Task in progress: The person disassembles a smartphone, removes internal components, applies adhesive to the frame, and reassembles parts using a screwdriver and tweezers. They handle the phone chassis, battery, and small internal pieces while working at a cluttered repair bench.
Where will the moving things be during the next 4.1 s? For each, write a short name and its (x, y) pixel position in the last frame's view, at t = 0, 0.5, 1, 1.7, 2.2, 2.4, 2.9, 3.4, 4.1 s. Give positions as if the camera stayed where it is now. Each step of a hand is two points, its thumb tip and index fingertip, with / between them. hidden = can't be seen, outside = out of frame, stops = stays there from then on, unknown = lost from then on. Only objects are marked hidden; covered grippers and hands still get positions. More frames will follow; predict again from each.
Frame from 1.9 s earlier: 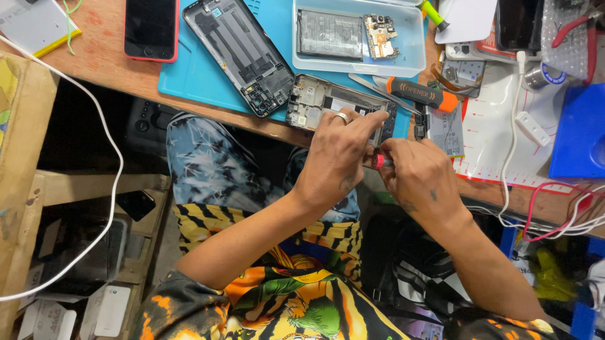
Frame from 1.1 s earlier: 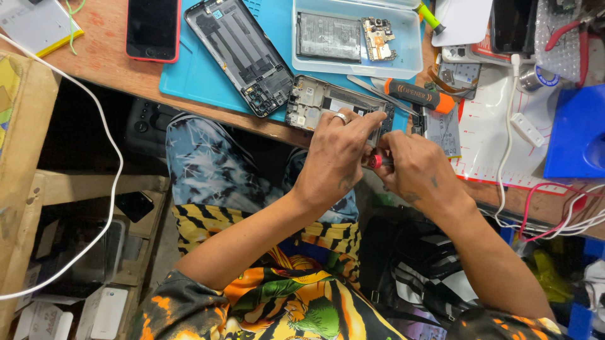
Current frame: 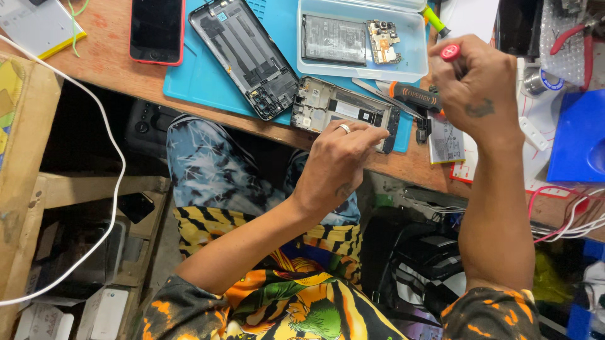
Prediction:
opened phone chassis with metal midframe: (345, 113) (348, 115) (353, 115) (327, 148) (327, 151) (329, 151) (343, 145) (327, 129) (337, 133)
red-capped precision screwdriver: (453, 59) (421, 134) (416, 131) (411, 139) (409, 135) (414, 131) (411, 134) (439, 131) (468, 120)
small black plastic cover plate: (391, 128) (391, 128) (401, 127) (382, 137) (380, 137) (381, 136) (390, 130) (379, 132) (386, 137)
left hand: (369, 149)/(385, 133) (360, 159)/(361, 145) (348, 165)/(326, 141) (338, 161)/(338, 153) (339, 165)/(339, 156) (339, 170)/(338, 152) (342, 171)/(349, 149) (333, 141)/(331, 135) (342, 153)/(348, 163)
right hand: (440, 51)/(437, 59) (406, 134)/(413, 123) (386, 139)/(406, 126) (385, 143)/(387, 128) (380, 135)/(388, 129) (379, 133)/(384, 125) (399, 127)/(398, 121) (439, 120)/(447, 111) (402, 117)/(408, 100)

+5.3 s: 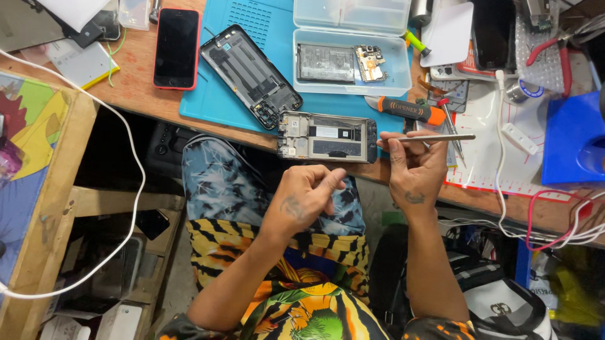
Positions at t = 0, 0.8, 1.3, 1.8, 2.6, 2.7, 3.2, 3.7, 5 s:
flat metal pry tool: (427, 139) (424, 156) (418, 130) (413, 117) (371, 98) (364, 95) (405, 105) (427, 139) (417, 173)
left hand: (346, 169)/(344, 188) (366, 168)/(368, 119) (364, 166)/(365, 113) (366, 168)/(365, 113) (366, 171)/(356, 106) (365, 168)/(354, 103) (366, 169)/(354, 113) (367, 170)/(361, 111) (376, 172)/(367, 105)
right hand: (393, 141)/(410, 133) (391, 146)/(406, 142) (385, 127)/(398, 123) (380, 118)/(393, 114) (369, 117)/(369, 103) (373, 118)/(371, 103) (383, 115)/(393, 106) (392, 142)/(401, 135) (393, 150)/(407, 156)

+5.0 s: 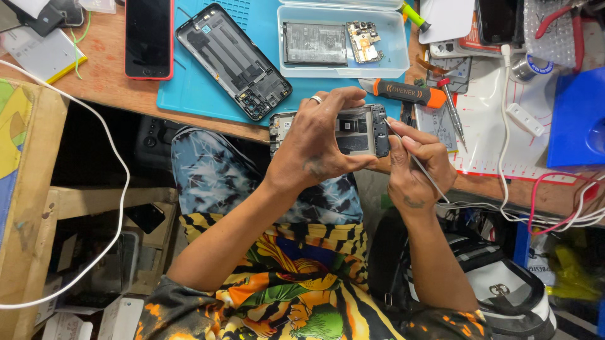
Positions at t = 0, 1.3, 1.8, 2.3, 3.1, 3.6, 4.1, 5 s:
flat metal pry tool: (419, 163) (432, 156) (471, 145) (415, 120) (406, 36) (474, 71) (458, 74) (446, 62)
small black plastic cover plate: (381, 130) (387, 133) (379, 130) (377, 121) (390, 50) (381, 47) stops
left hand: (373, 164)/(362, 91) (380, 168)/(369, 102) (378, 161)/(374, 99) (373, 158)/(372, 98) (369, 158)/(361, 81) (367, 159)/(355, 88) stops
right hand: (392, 138)/(407, 145) (406, 134)/(421, 141) (435, 124)/(439, 118) (380, 127)/(388, 124) (390, 36)/(404, 48) (455, 56)/(420, 102) (436, 64)/(412, 108) (424, 61)/(404, 102)

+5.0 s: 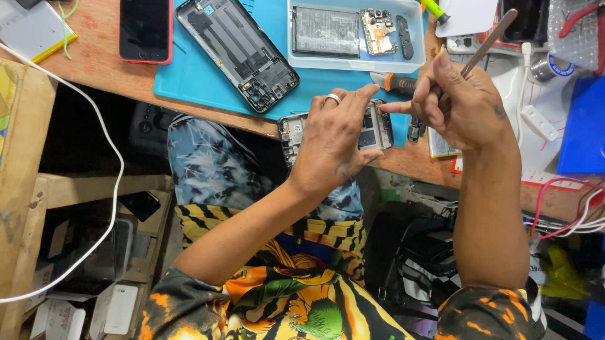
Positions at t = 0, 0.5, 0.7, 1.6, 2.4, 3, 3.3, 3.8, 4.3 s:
flat metal pry tool: (475, 59) (474, 50) (497, 63) (410, 115) (389, 147) (389, 150) (386, 150) (392, 134) (401, 100)
small circuit board with thin antenna wire: (385, 123) (385, 123) (385, 123) (385, 123) (385, 123) (385, 123) (388, 114) (389, 109) (386, 106)
left hand: (381, 157)/(377, 86) (383, 158)/(378, 86) (380, 159)/(384, 101) (383, 159)/(383, 106) (379, 154)/(383, 106) (388, 150)/(382, 106) (393, 148)/(379, 90) (385, 155)/(379, 82) (379, 157)/(377, 81)
right hand: (452, 56)/(425, 98) (454, 48)/(429, 99) (466, 62)/(435, 103) (391, 129)/(401, 115) (387, 135)/(392, 123) (390, 137)/(394, 124) (391, 133)/(394, 120) (396, 120)/(406, 109) (391, 114)/(401, 106)

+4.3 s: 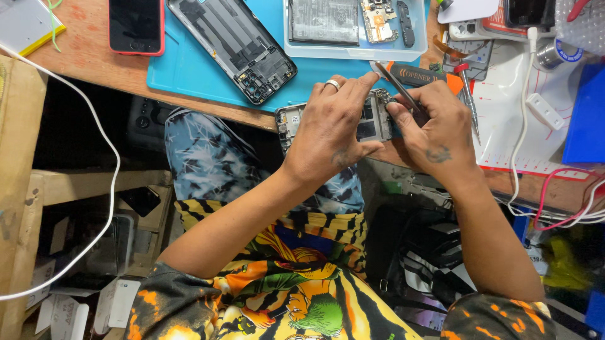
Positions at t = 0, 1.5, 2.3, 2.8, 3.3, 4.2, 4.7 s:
opened phone chassis with metal midframe: (334, 123) (338, 126) (340, 126) (340, 123) (347, 121) (349, 127) (349, 127)
flat metal pry tool: (402, 92) (455, 55) (448, 12) (450, 30) (480, 117) (445, 141) (442, 144)
small circuit board with thin antenna wire: (386, 98) (420, 60) (417, 7) (407, 13) stops
left hand: (379, 151)/(376, 72) (349, 151)/(362, 118) (355, 152)/(365, 119) (369, 154)/(370, 120) (381, 150)/(386, 77) (378, 155)/(389, 89) (380, 153)/(390, 88)
right hand: (391, 106)/(402, 98) (430, 65)/(442, 75) (433, 15)/(437, 30) (438, 37)/(440, 51) (457, 105)/(447, 102) (413, 124)/(428, 123) (410, 119)/(427, 125)

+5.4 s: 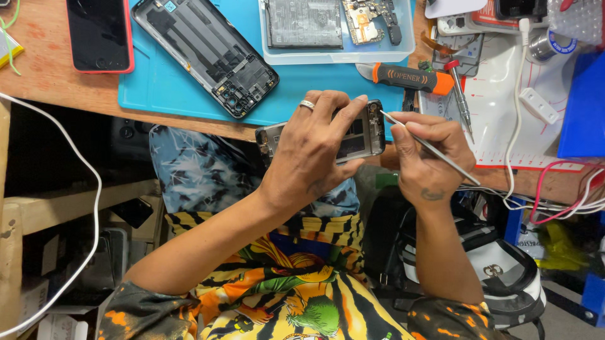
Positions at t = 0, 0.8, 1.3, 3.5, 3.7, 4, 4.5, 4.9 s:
opened phone chassis with metal midframe: (320, 137) (327, 151) (341, 98) (159, 96) (169, 97) (197, 98) (217, 102) (220, 104)
flat metal pry tool: (430, 148) (460, 137) (455, 115) (323, 101) stops
needle-tip squeeze bottle: hidden hidden hidden hidden outside (339, 126) (353, 131) (360, 133)
left hand: (355, 164)/(360, 95) (357, 189)/(375, 98) (367, 197)/(339, 169) (169, 121)/(180, 109) (176, 126)/(186, 110) (197, 124)/(208, 107) (218, 126)/(227, 110) (220, 129)/(232, 116)
right hand: (396, 128)/(415, 130) (445, 119)/(415, 115) (424, 115)/(400, 132) unknown

